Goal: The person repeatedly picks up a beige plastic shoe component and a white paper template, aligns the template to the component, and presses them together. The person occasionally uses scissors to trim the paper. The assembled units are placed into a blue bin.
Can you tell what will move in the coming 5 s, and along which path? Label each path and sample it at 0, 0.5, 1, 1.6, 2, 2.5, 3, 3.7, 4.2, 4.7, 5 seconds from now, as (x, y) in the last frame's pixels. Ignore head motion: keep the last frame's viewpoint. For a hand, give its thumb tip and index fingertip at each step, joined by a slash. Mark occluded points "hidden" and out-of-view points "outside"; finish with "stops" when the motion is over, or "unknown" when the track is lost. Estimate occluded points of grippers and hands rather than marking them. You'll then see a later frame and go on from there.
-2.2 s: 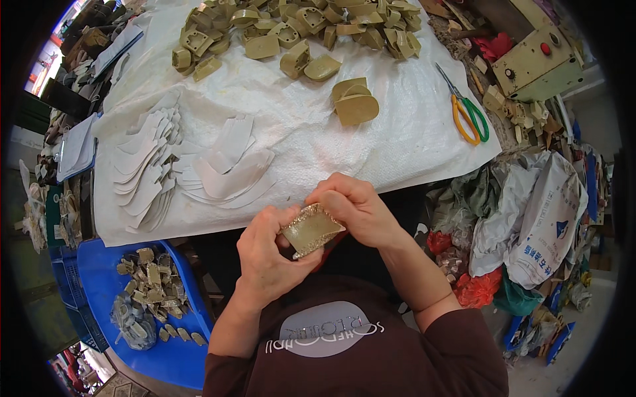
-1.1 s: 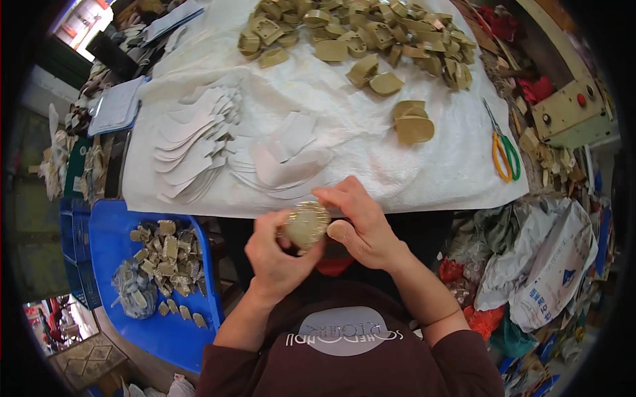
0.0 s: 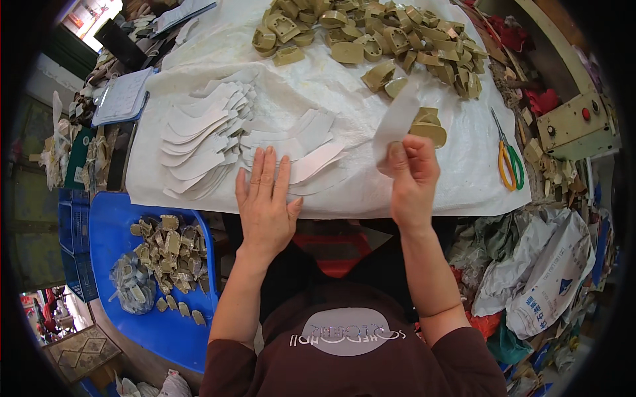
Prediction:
beige plastic shoe heel: (429, 134) (434, 146) (437, 156) (449, 190) (370, 234) (363, 227) (351, 215) (369, 225) (347, 219) (358, 242) (364, 231)
curved white covering strip: (396, 124) (312, 198) (331, 200) (329, 201) (332, 205) (328, 212) (328, 210) (351, 228) (345, 206) (371, 215) (367, 215)
left hand: (294, 197)/(284, 158) (330, 199)/(348, 182) (326, 194)/(352, 188) (312, 199)/(338, 185) (319, 219)/(347, 207) (326, 222)/(347, 216) (319, 215)/(326, 200) (355, 227)/(348, 221) (336, 230)/(338, 228) (357, 258)/(350, 253) (355, 246)/(359, 247)
right hand: (390, 147)/(388, 144) (397, 167)/(406, 145) (429, 163)/(442, 142) (440, 198)/(455, 176) (366, 225)/(384, 222) (363, 225)/(376, 220) (362, 230)/(358, 218) (363, 243)/(362, 223) (354, 249)/(357, 223) (394, 209)/(372, 204) (397, 223)/(374, 219)

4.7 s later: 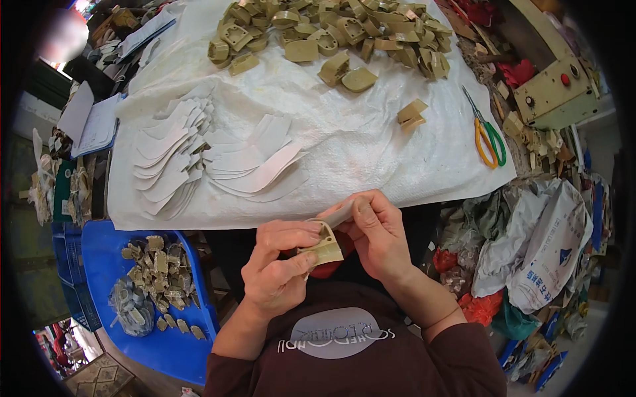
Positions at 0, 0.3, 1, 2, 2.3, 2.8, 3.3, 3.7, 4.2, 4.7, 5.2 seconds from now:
beige plastic shoe heel: (320, 245) (328, 233) (324, 235) (330, 229) (332, 229) (343, 246) (329, 235) (332, 233) (340, 232) (327, 241) (339, 256)
curved white covering strip: (336, 215) (333, 215) (335, 227) (340, 219) (340, 221) (349, 235) (340, 233) (341, 224) (341, 218) (326, 223) (320, 213)
left hand: (326, 261)/(314, 257) (325, 248)/(326, 249) (322, 239)/(313, 241) (321, 245)/(320, 245) (323, 245)/(325, 245) (339, 258)/(336, 258) (330, 244)/(323, 240) (331, 238)/(323, 232) (339, 245)/(334, 237) (318, 235)/(322, 187) (315, 248)/(317, 188)
right hand: (360, 205)/(338, 203) (365, 220)/(341, 218) (343, 239)/(322, 210) (360, 213)/(342, 217) (351, 219)/(334, 218) (350, 258)/(328, 210) (353, 246)/(339, 207) (335, 242)/(339, 226) (352, 236)/(340, 196) (328, 262)/(337, 204) (321, 233)/(321, 237)

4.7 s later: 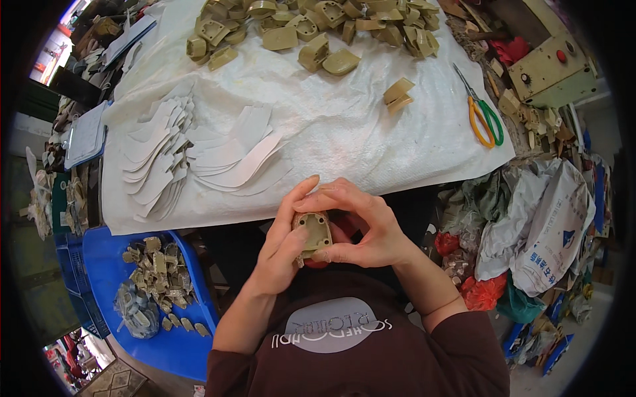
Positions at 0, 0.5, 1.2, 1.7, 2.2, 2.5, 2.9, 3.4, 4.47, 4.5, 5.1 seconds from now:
beige plastic shoe heel: (312, 232) (325, 248) (299, 214) (308, 217) (315, 222) (315, 221) (306, 212) (199, 232) hidden hidden hidden
curved white covering strip: (310, 213) (303, 204) (293, 191) (312, 234) (319, 236) (324, 235) (314, 227) (206, 226) hidden hidden hidden
curved white covering strip: hidden hidden hidden hidden hidden hidden hidden hidden (281, 106) (288, 121) (263, 188)
left hand: (302, 227)/(306, 176) (294, 242)/(300, 177) (270, 209)/(276, 168) (325, 237)/(302, 194) (317, 236)/(301, 202) (331, 224)/(302, 208) (318, 213)/(289, 203) (212, 237)/(183, 226) (238, 197)/(217, 165) (243, 199)/(220, 166) (249, 193)/(271, 167)
right hand: (316, 254)/(317, 194) (305, 225)/(305, 229) (320, 213)/(300, 178) (324, 215)/(316, 189) (323, 195)/(318, 199) (327, 192)/(313, 192) (318, 195)/(304, 180) (273, 181)/(264, 155) (296, 119)/(295, 110) (298, 129)/(296, 120) (379, 110)/(401, 82)

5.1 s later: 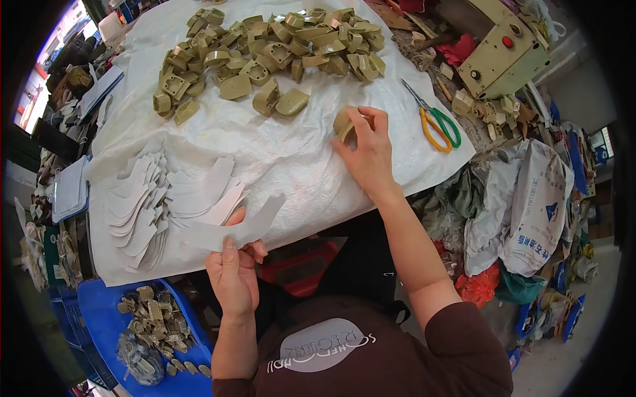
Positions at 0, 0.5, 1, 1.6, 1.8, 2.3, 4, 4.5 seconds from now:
beige plastic shoe heel: (347, 130) (320, 175) (318, 220) (282, 261) (282, 260) (271, 253) (250, 259) (284, 263)
beige plastic shoe heel: (343, 118) (319, 116) stops
curved white covering strip: (237, 231) (238, 230) (243, 239) (242, 250) (244, 249) (246, 251) (256, 225) (289, 248)
left hand: (224, 237)/(241, 211) (228, 238)/(241, 213) (229, 247)/(245, 223) (244, 258)/(264, 232) (247, 260)/(266, 232) (237, 262)/(245, 235) (255, 270)/(246, 276) (283, 279)/(281, 276)
right hand: (333, 142)/(349, 112) (309, 194)/(317, 147) (320, 219)/(319, 195) (286, 254)/(282, 252) (285, 255)/(282, 251) (281, 252)/(274, 250) (290, 267)/(283, 240) (311, 240)/(290, 246)

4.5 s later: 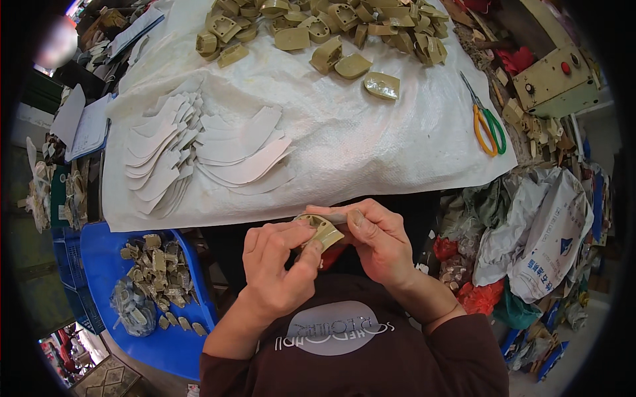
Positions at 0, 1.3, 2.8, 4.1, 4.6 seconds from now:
beige plastic shoe heel: (320, 232) (318, 221) (324, 239) (314, 216) (323, 232)
curved white covering strip: (331, 216) (330, 213) (320, 215) (313, 206) (323, 245)
left hand: (315, 249)/(318, 247) (318, 228)/(307, 219) (293, 242)/(311, 183) (340, 245)/(282, 177) (320, 239)/(317, 202)
right hand: (358, 213)/(331, 215) (329, 225)/(325, 210) (321, 226)/(309, 209) (314, 233)/(319, 195) (333, 204)/(329, 209)

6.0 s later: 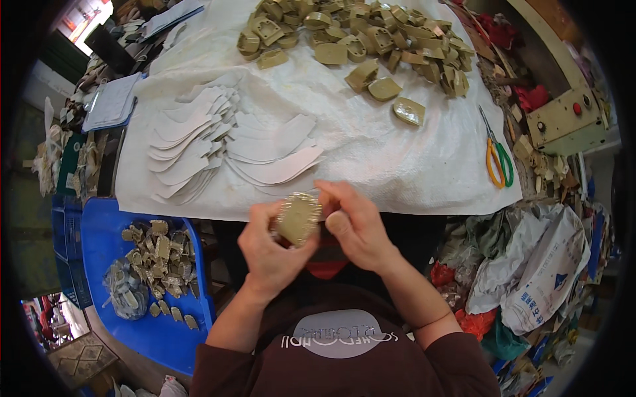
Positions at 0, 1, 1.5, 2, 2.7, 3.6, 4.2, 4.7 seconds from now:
beige plastic shoe heel: (408, 111) (408, 111) (408, 111) (397, 125) (349, 224) (339, 220) (334, 214) (342, 231)
curved white covering strip: hidden (271, 132) (315, 204) (300, 188) (306, 206) (309, 214) (319, 212) (328, 227)
left hand: (309, 226)/(280, 205) (260, 190)/(261, 164) (291, 203)/(302, 175) (294, 188)/(315, 175) (297, 211)/(324, 195) (303, 219)/(319, 199) (314, 226)/(320, 209) (335, 228)/(326, 223)
right hand: (320, 218)/(319, 183) (305, 136)/(304, 134) (347, 205)/(344, 195) (403, 136)/(408, 127) (357, 219)/(371, 206) (340, 222)/(350, 214) (345, 236)/(336, 223) (338, 246)/(336, 226)

